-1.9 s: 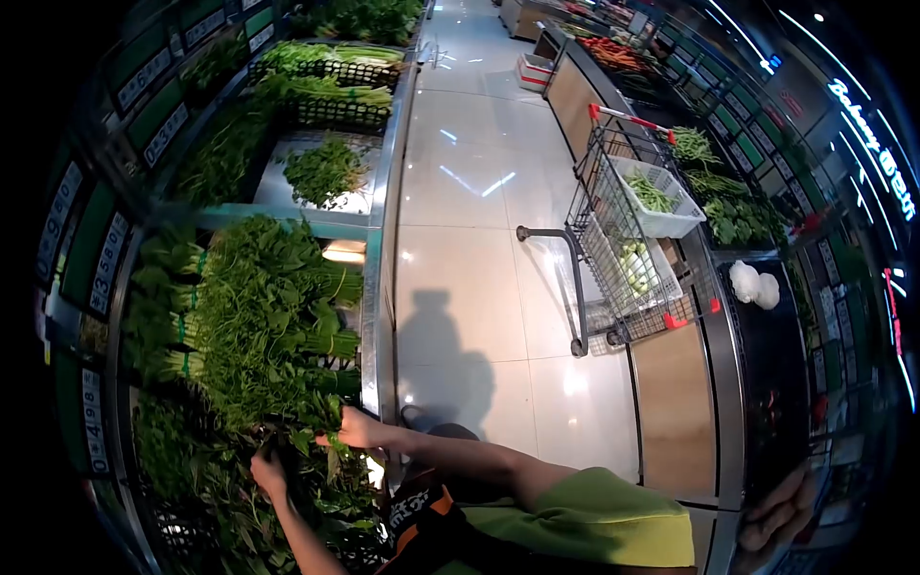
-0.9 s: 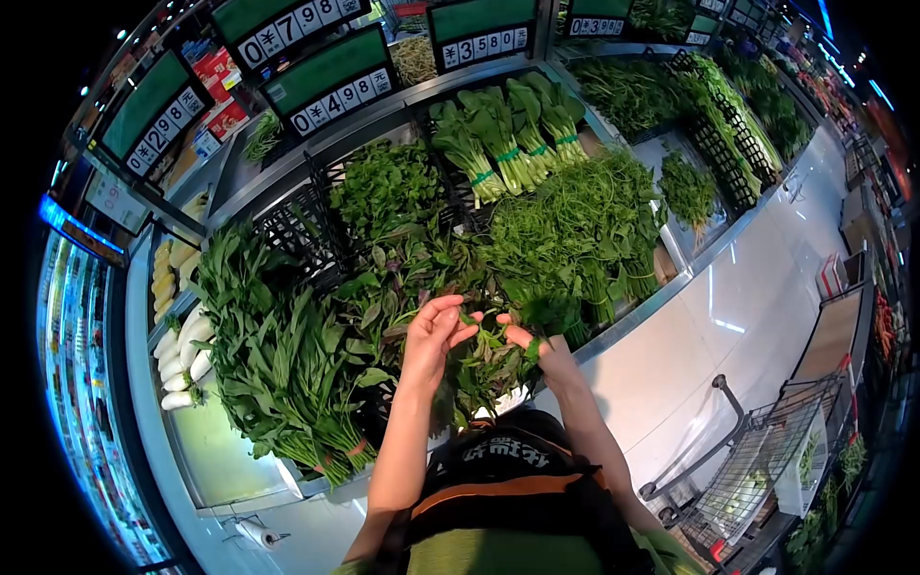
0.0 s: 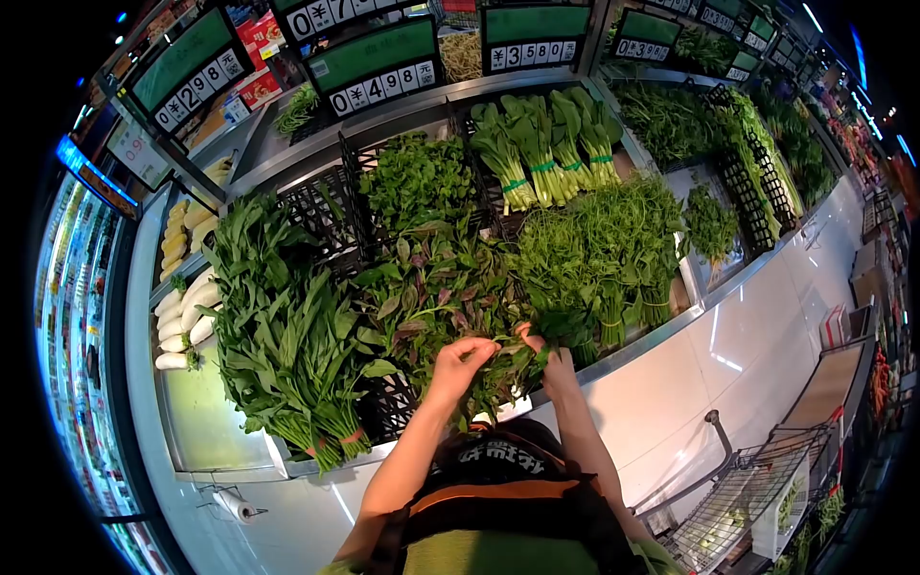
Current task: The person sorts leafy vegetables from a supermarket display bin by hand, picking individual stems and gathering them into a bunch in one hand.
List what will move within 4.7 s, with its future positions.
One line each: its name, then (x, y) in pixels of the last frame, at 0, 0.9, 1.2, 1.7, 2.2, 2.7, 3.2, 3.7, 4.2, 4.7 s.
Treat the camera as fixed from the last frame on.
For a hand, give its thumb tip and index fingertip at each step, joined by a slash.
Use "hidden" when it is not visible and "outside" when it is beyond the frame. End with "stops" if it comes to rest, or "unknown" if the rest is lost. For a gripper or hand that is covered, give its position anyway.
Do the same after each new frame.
bunch of leafy amaranth stems: (546, 339) (534, 362) (561, 356) (571, 362) (570, 353) (534, 345) (584, 369) (585, 373) (579, 370) (587, 373)
left hand: (491, 347)/(493, 345) (506, 362)/(503, 361) (523, 360)/(518, 356) (483, 305)/(476, 299) (473, 296)/(475, 296) (498, 348)/(495, 339) (502, 401)/(513, 389) (498, 362)/(489, 355) (502, 336)/(498, 340) (483, 318)/(474, 291)
right hand: (528, 338)/(523, 328) (521, 368)/(524, 356) (550, 357)/(554, 353) (551, 360)/(553, 354) (548, 351)/(549, 344) (510, 346)/(512, 336) (572, 357)/(573, 350) (573, 361)/(574, 356) (565, 363)/(568, 356) (575, 363)/(576, 358)

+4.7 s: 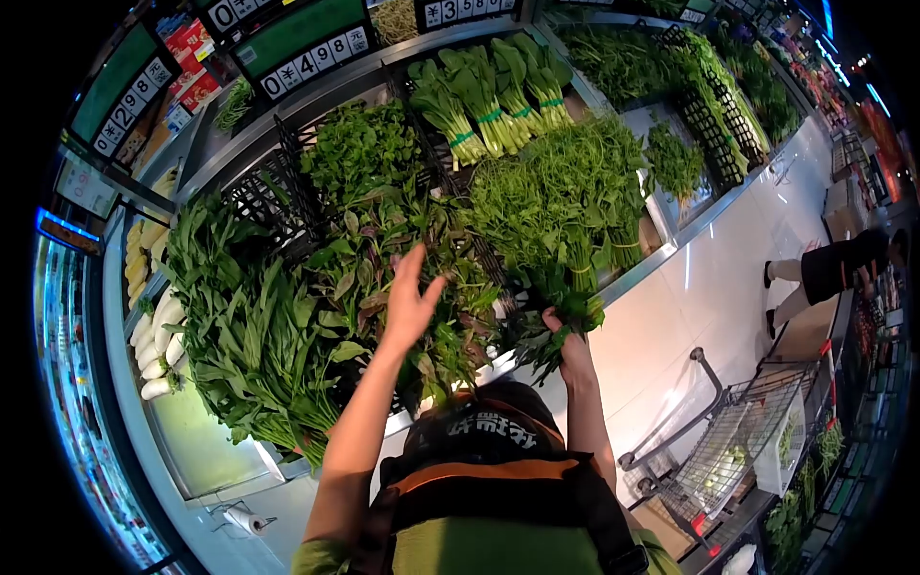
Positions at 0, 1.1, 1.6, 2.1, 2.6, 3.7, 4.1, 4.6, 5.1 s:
bunch of leafy amaranth stems: (561, 325) (550, 319) (503, 282) (524, 273) (515, 273) (565, 335) (589, 363) (593, 367) (551, 341)
left hand: (442, 281)/(428, 254) (439, 275)/(440, 271) (438, 273)/(442, 265) (451, 280)/(436, 236) (463, 288)/(477, 234) (415, 301)/(433, 275) (443, 360)/(444, 350) (431, 332)/(443, 323) (422, 294)/(436, 309)
right hand: (547, 316)/(547, 310) (532, 320)/(533, 311) (475, 292)/(473, 278) (495, 281)/(495, 267) (503, 299)/(507, 272) (553, 327)/(559, 313) (576, 361)/(576, 348) (576, 363)/(578, 356) (529, 345)/(527, 320)

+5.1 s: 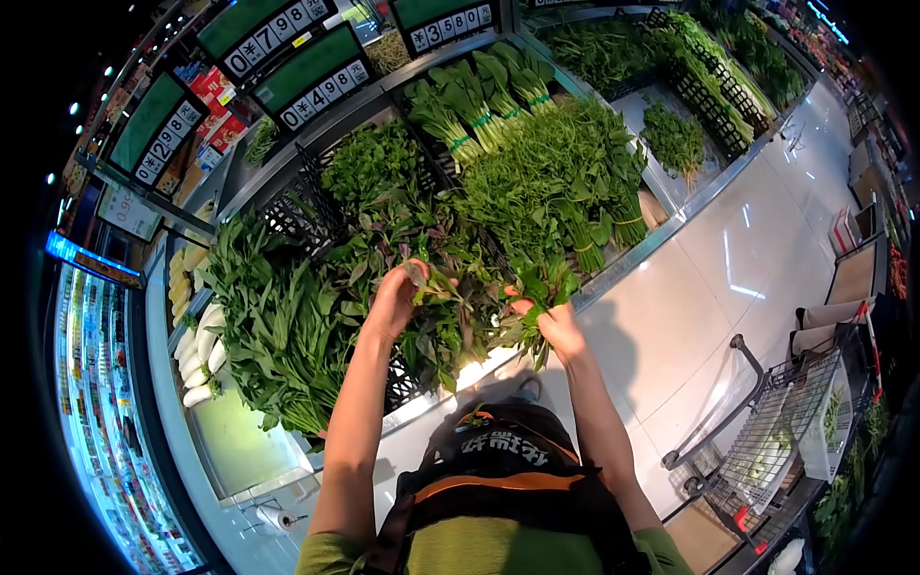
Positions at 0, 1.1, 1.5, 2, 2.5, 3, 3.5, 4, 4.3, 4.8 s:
bunch of leafy amaranth stems: (538, 302) (534, 334) (515, 317) (521, 322) (521, 322) (519, 311) (509, 283) (487, 315) (552, 330) (574, 354)
left hand: (410, 261)/(425, 275) (464, 289)/(453, 294) (470, 289)/(468, 287) (452, 281)/(462, 294) (489, 302)/(485, 294) (489, 297)/(480, 277) (478, 280)/(475, 283) (454, 313)/(455, 319) (411, 296)/(401, 271) (455, 313)/(462, 307)
right hand: (515, 306)/(513, 284) (520, 333)/(522, 317) (494, 309)/(497, 301) (500, 320)/(509, 306) (499, 317)/(511, 296) (493, 311)/(501, 295) (493, 300)/(517, 306) (461, 315)/(466, 303) (536, 324)/(537, 318) (566, 342)/(565, 337)

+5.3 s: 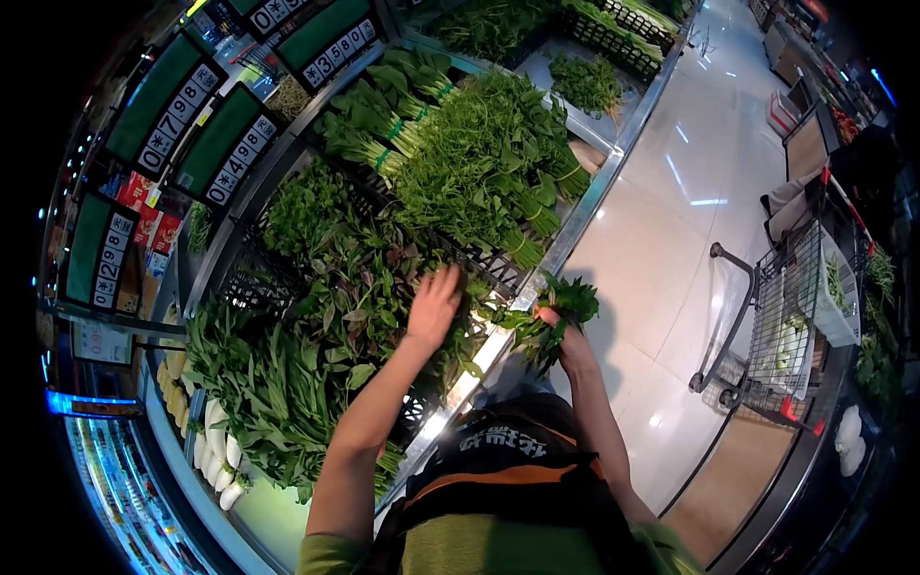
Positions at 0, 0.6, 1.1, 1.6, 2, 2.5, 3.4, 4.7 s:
bunch of leafy amaranth stems: (558, 316) (555, 327) (497, 316) (510, 315) (486, 325) (493, 307) (481, 331) (558, 321)
left hand: (447, 304)/(452, 294) (450, 286)/(447, 282) (417, 305)/(420, 303) (434, 322)/(431, 310) (434, 336)/(431, 295) (454, 339)/(451, 300) (440, 326)/(441, 313) (456, 315)/(462, 307)
right hand: (544, 312)/(540, 306) (542, 322)/(542, 313) (476, 318)/(474, 304) (486, 310)/(490, 301) (467, 327)/(465, 313) (473, 312)/(476, 302) (460, 328)/(462, 317) (547, 313)/(545, 305)

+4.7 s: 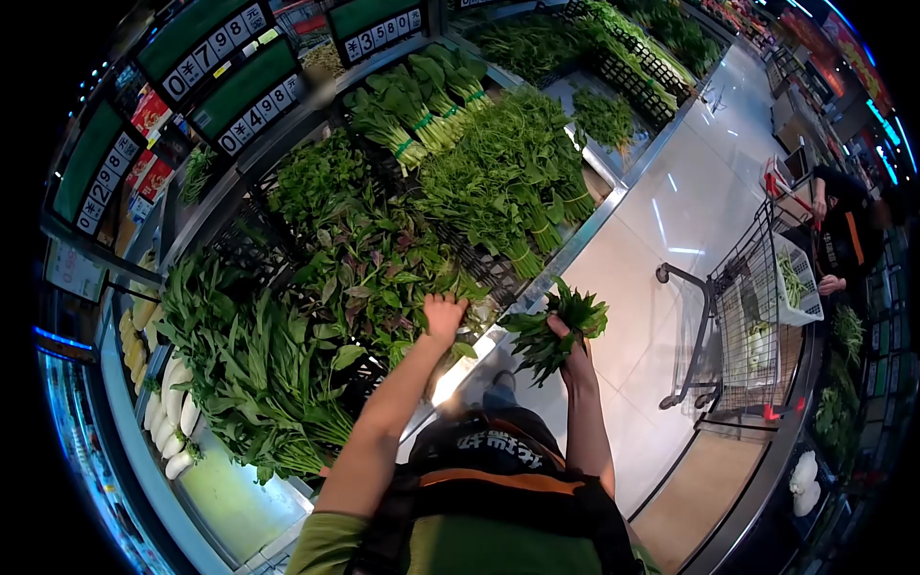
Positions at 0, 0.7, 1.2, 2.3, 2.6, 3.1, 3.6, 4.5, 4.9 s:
bunch of leafy amaranth stems: (562, 326) (536, 328) (512, 359) (464, 322) (476, 313) (502, 304) (512, 315) (549, 318) (566, 342)
left hand: (452, 312)/(458, 305) (431, 244)/(425, 243) (397, 272)/(396, 272) (436, 343)/(437, 336) (446, 345)/(449, 331) (467, 304)/(462, 295) (480, 308)/(477, 307) (462, 335)/(464, 330) (461, 374)/(467, 365)
right hand: (554, 317)/(551, 310) (517, 330)/(517, 322) (497, 358)/(498, 352) (441, 319)/(442, 314) (453, 312)/(452, 305) (481, 317)/(486, 295) (493, 324)/(497, 300) (530, 318)/(531, 311) (558, 333)/(556, 328)

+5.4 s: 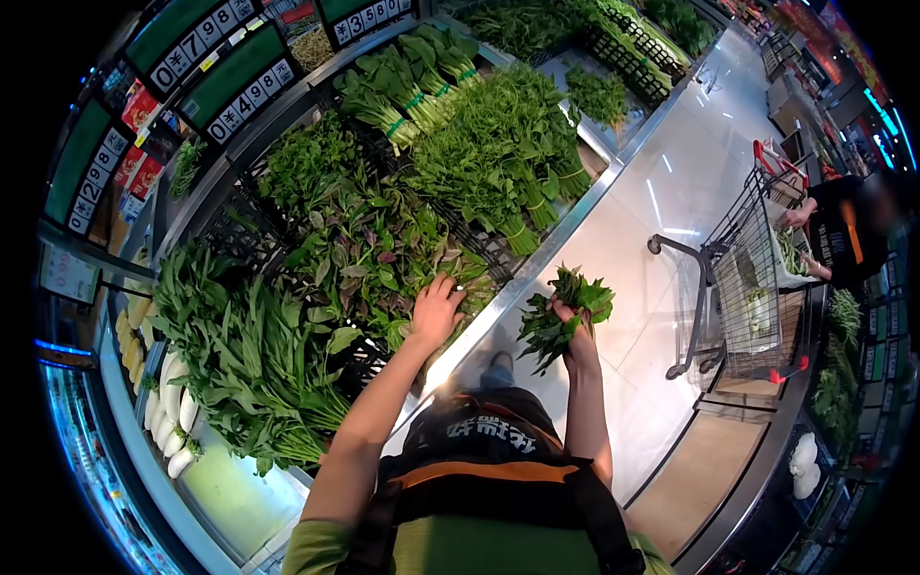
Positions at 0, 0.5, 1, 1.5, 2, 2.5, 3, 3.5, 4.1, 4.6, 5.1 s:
bunch of leafy amaranth stems: (566, 315) (568, 311) (551, 307) (553, 311) (565, 316) (554, 315) (499, 291) (476, 291) (473, 293) (470, 299) (558, 290)
left hand: (454, 308)/(456, 297) (408, 256)/(405, 248) (393, 249)/(395, 247) (389, 234)/(365, 216) (455, 287)/(456, 267) (451, 259)/(443, 256) (425, 265)/(424, 257) (435, 293)/(445, 278) (439, 294)/(432, 288) (442, 297)/(439, 298) (421, 278)/(410, 265)
right hand: (559, 304)/(557, 297) (558, 301)/(554, 294) (540, 297)/(537, 293) (542, 300)/(539, 296) (555, 308)/(552, 300) (543, 304)/(542, 298) (478, 281)/(476, 277) (456, 290)/(460, 279) (454, 307)/(459, 294) (462, 316)/(453, 299) (546, 278)/(553, 266)

